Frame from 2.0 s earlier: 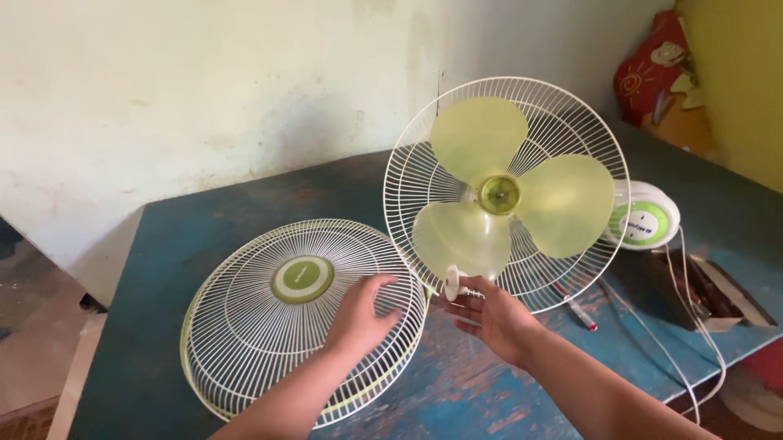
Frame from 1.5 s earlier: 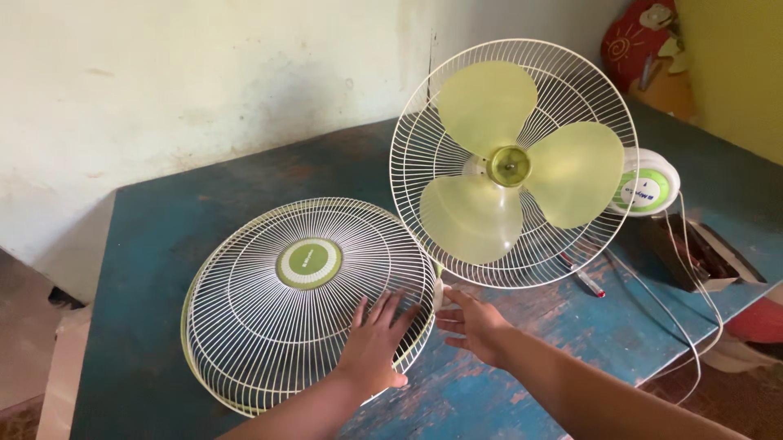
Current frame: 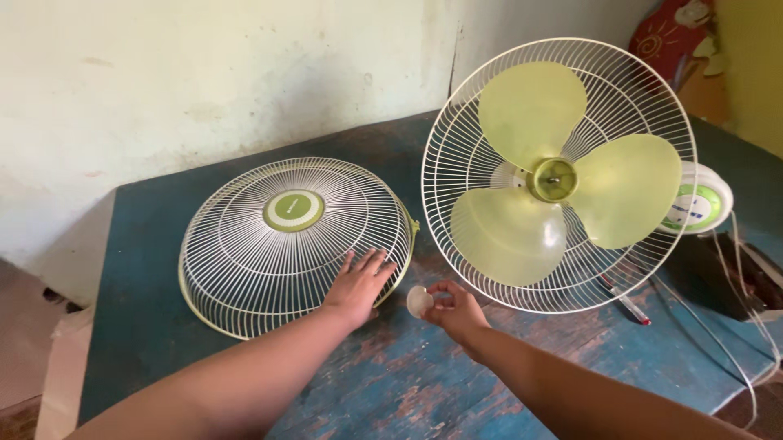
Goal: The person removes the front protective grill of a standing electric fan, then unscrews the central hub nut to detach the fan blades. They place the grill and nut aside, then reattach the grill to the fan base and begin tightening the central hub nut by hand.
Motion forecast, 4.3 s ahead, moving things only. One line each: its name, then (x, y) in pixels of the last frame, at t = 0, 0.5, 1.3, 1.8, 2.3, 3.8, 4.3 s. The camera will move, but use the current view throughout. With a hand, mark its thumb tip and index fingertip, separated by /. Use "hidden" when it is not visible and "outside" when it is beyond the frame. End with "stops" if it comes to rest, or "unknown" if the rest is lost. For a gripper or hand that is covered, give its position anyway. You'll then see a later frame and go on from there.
white plastic hub nut: (420, 301) (411, 313) (416, 316) (416, 316) hidden hidden hidden
left hand: (374, 315)/(392, 264) (385, 317)/(403, 284) (405, 305)/(408, 264) (472, 258)/(473, 216) (552, 231)/(551, 182) (542, 191)/(534, 158) (526, 195)/(512, 170)
right hand: (424, 315)/(428, 292) (423, 327)/(426, 297) (510, 271)/(512, 253) (569, 222)/(567, 205) (640, 189)/(627, 175) (631, 168)/(615, 160) (598, 168)/(590, 156)

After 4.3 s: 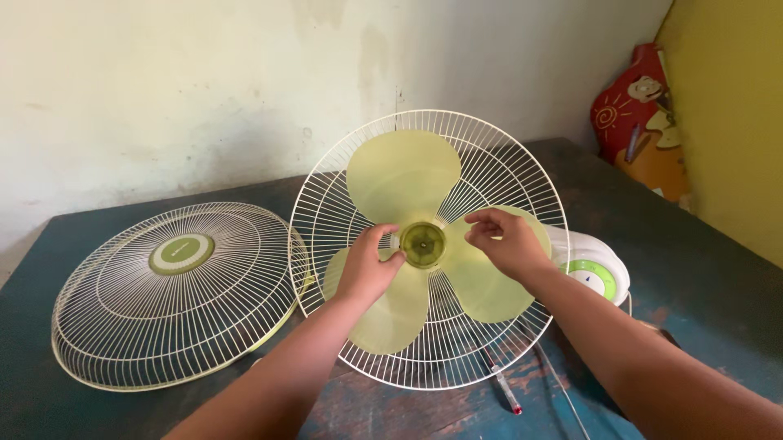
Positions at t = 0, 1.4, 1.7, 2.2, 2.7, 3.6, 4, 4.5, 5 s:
left hand: (402, 255)/(393, 228) (415, 251)/(404, 227) (420, 249)/(419, 221) (412, 246)/(390, 229) (419, 244)/(413, 225) (424, 250)/(427, 226) (422, 247)/(416, 226) (420, 251)/(414, 225) (421, 250)/(430, 223)
right hand: (467, 236)/(466, 222) (422, 280)/(436, 262) (424, 279)/(426, 264) (423, 248)/(449, 243) (426, 255)/(428, 275) (428, 250)/(435, 252) (427, 245)/(438, 245) (417, 264)/(435, 266) (438, 249)/(442, 241)

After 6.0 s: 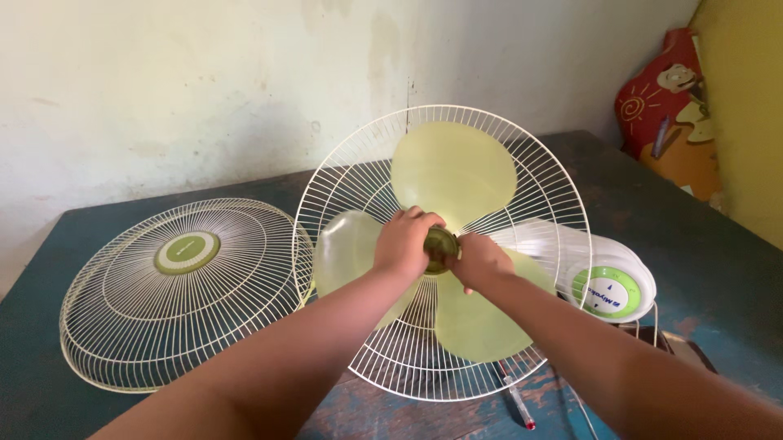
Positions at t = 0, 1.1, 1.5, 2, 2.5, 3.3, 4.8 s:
left hand: (421, 253)/(440, 228) (435, 245)/(436, 221) (432, 250)/(438, 223) (433, 250)/(421, 217) (423, 250)/(424, 225) (431, 255)/(429, 226) (429, 247)/(433, 220)
right hand: (448, 259)/(454, 257) (446, 247)/(460, 236) (438, 246)/(443, 224) (448, 245)/(460, 234) (449, 259)/(465, 260) (439, 254)/(435, 224) (438, 266)/(447, 286)

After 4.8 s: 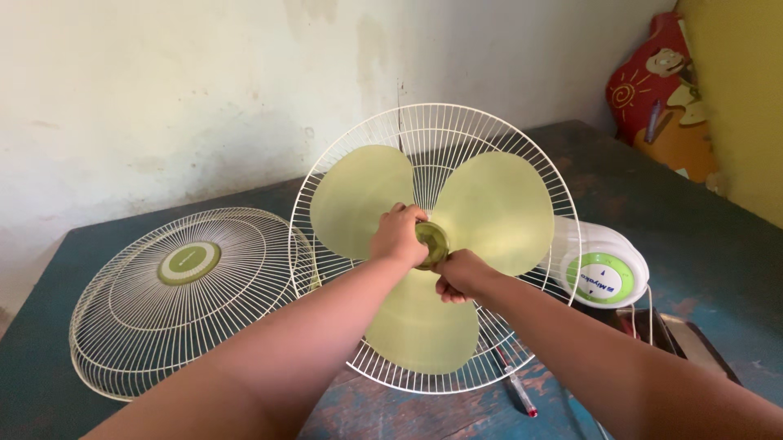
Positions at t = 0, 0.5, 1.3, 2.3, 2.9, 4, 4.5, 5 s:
right hand: (430, 265)/(440, 285) (437, 240)/(433, 208) (436, 246)/(435, 238) (447, 262)/(446, 265) (440, 251)/(437, 237) (438, 263)/(453, 274) (435, 248)/(435, 225) (430, 253)/(452, 253)

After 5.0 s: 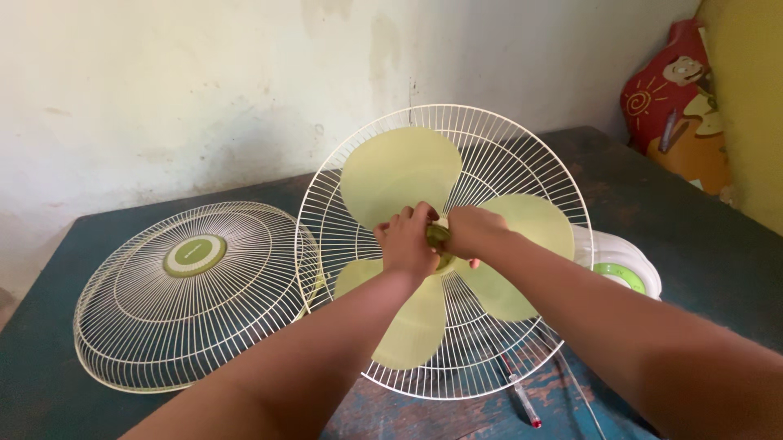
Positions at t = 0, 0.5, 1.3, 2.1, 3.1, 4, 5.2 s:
green three-blade fan propeller: (437, 248) (438, 248) (438, 245) (440, 245) (436, 245) (440, 242) (420, 275)
left hand: (433, 250)/(434, 220) (438, 251)/(403, 190) (434, 250)/(426, 229) (438, 243)/(438, 217) (431, 251)/(426, 221) (432, 246)/(441, 216) (408, 275)/(389, 277)
right hand: (440, 252)/(462, 254) (447, 253)/(461, 272) (449, 247)/(464, 246) (454, 247)/(458, 256) (445, 255)/(456, 268) (455, 249)/(449, 267) (447, 272)/(468, 223)

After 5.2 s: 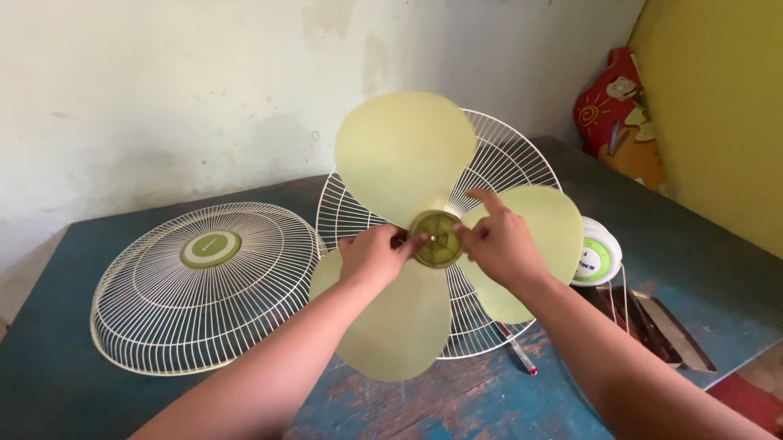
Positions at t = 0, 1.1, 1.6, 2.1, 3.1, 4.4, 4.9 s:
green three-blade fan propeller: (436, 238) (388, 231) (338, 211) (287, 217) (258, 237) (254, 241) (239, 241)
left hand: (426, 239)/(406, 247) (377, 238)/(372, 250) (326, 223)/(331, 229) (274, 252)/(275, 249) (234, 291)/(247, 271) (236, 291)/(228, 261) (261, 252)/(240, 223)
right hand: (460, 229)/(470, 195) (436, 302)/(434, 300) (405, 290)/(403, 290) (358, 284)/(357, 281) (315, 268)/(320, 268) (316, 285)/(319, 266) (303, 256)/(312, 230)

